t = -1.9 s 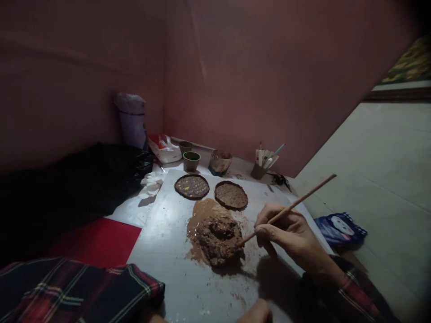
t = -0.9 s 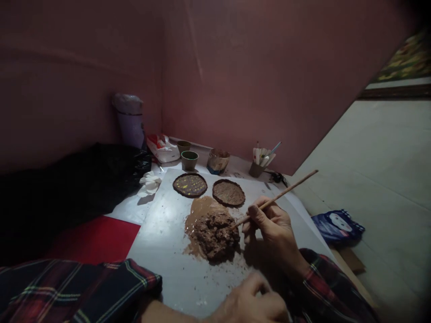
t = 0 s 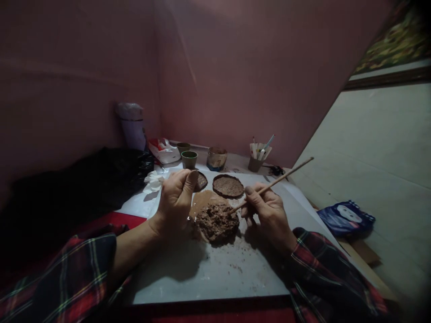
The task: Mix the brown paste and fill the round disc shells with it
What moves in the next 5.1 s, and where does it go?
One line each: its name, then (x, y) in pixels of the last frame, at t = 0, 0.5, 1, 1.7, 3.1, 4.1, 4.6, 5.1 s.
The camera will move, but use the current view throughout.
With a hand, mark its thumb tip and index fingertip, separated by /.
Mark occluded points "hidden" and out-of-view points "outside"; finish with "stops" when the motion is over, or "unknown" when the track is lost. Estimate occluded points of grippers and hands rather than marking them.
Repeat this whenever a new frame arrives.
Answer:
long wooden stick: (272, 185) (288, 188) (295, 189) (281, 188) (288, 186) (261, 190) stops
left hand: (197, 174)/(195, 192) (208, 188)/(210, 192) (207, 181)/(205, 192) (200, 178)/(202, 188) (203, 193)/(208, 193) stops
right hand: (250, 187)/(253, 198) (259, 187)/(259, 199) (267, 186)/(262, 201) (255, 186)/(257, 193) (259, 182)/(266, 200) (243, 192)/(246, 196) (244, 190)/(249, 193) (245, 190)/(250, 195)

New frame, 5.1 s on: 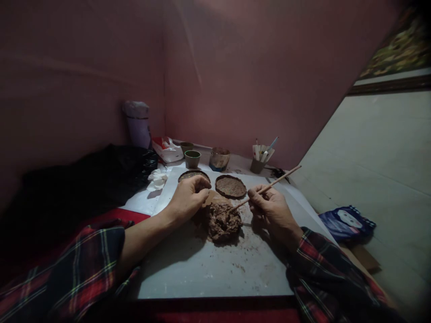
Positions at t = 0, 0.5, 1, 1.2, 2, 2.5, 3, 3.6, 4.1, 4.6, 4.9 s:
long wooden stick: (266, 188) (276, 189) (259, 193) (268, 192) (258, 196) (267, 190) (273, 187) (263, 191) (267, 191) (273, 192) (270, 187)
right hand: (249, 190)/(253, 195) (262, 185)/(267, 184) (247, 192)/(251, 194) (251, 193)/(254, 191) (242, 195)/(247, 202) (250, 190)/(254, 195) (256, 189)/(260, 194) (245, 195)/(247, 200) (249, 191)/(252, 199) (251, 194)/(253, 194) (252, 188)/(256, 195)

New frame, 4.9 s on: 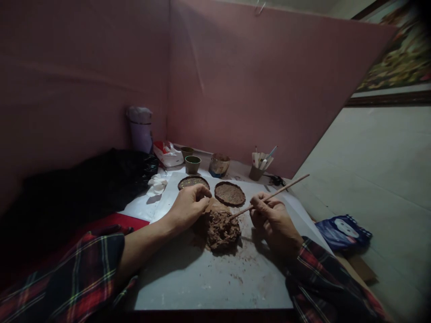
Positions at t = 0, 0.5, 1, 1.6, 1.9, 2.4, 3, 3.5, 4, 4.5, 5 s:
long wooden stick: (269, 197) (289, 196) (283, 196) (285, 198) (277, 198) (280, 195) (280, 196) (283, 193) (273, 197) (278, 197) (287, 197)
right hand: (252, 198)/(255, 204) (273, 191)/(274, 193) (260, 195)/(258, 196) (263, 196)/(259, 196) (258, 198)/(255, 199) (262, 197)/(258, 205) (265, 195)/(261, 203) (268, 189)/(266, 201) (262, 190)/(262, 202) (269, 190)/(266, 200) (271, 192)/(266, 200)

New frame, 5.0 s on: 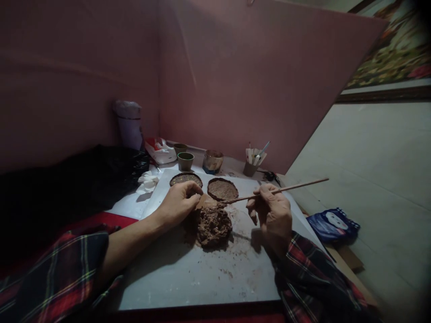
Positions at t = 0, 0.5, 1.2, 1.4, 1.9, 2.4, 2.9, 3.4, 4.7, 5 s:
long wooden stick: (276, 191) (278, 193) (269, 198) (273, 199) (278, 193) (287, 188) (272, 189) (279, 191) (270, 186) (288, 191)
right hand: (260, 187)/(256, 195) (257, 191)/(253, 199) (245, 200)/(245, 205) (240, 204)/(243, 212) (250, 196)/(247, 207) (263, 185)/(259, 196) (256, 185)/(252, 198) (270, 183)/(262, 195) (251, 187)/(247, 204) (272, 185)/(262, 200)

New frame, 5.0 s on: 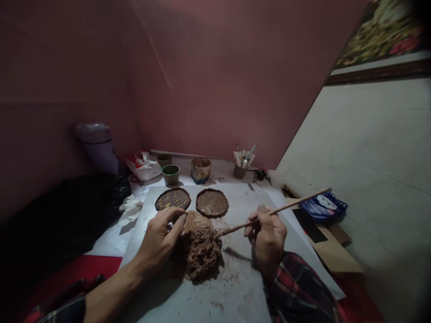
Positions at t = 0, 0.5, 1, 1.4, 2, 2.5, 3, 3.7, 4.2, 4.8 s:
long wooden stick: (274, 212) (251, 207) (257, 210) (256, 213) (244, 216) (254, 222) (248, 219) (248, 216) (253, 216) (252, 210)
right hand: (258, 207)/(249, 222) (238, 204)/(235, 216) (238, 210)/(233, 223) (239, 211)/(233, 220) (223, 220)/(223, 228) (233, 222)/(230, 230) (225, 220)/(228, 230) (225, 219)/(228, 228) (226, 222)/(232, 219) (238, 209)/(245, 208)

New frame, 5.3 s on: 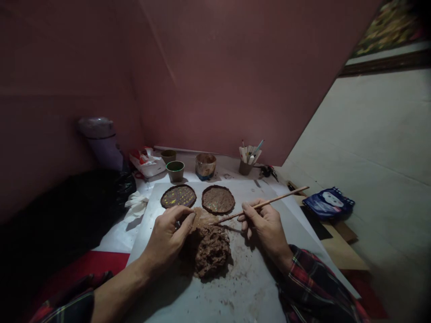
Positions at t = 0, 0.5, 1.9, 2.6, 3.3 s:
long wooden stick: (261, 205) (260, 206) (260, 206) (262, 204) (273, 201)
right hand: (244, 204)/(247, 210) (248, 203)/(256, 209) (249, 204)/(257, 209) (249, 203)/(257, 208) (256, 201)/(263, 207)

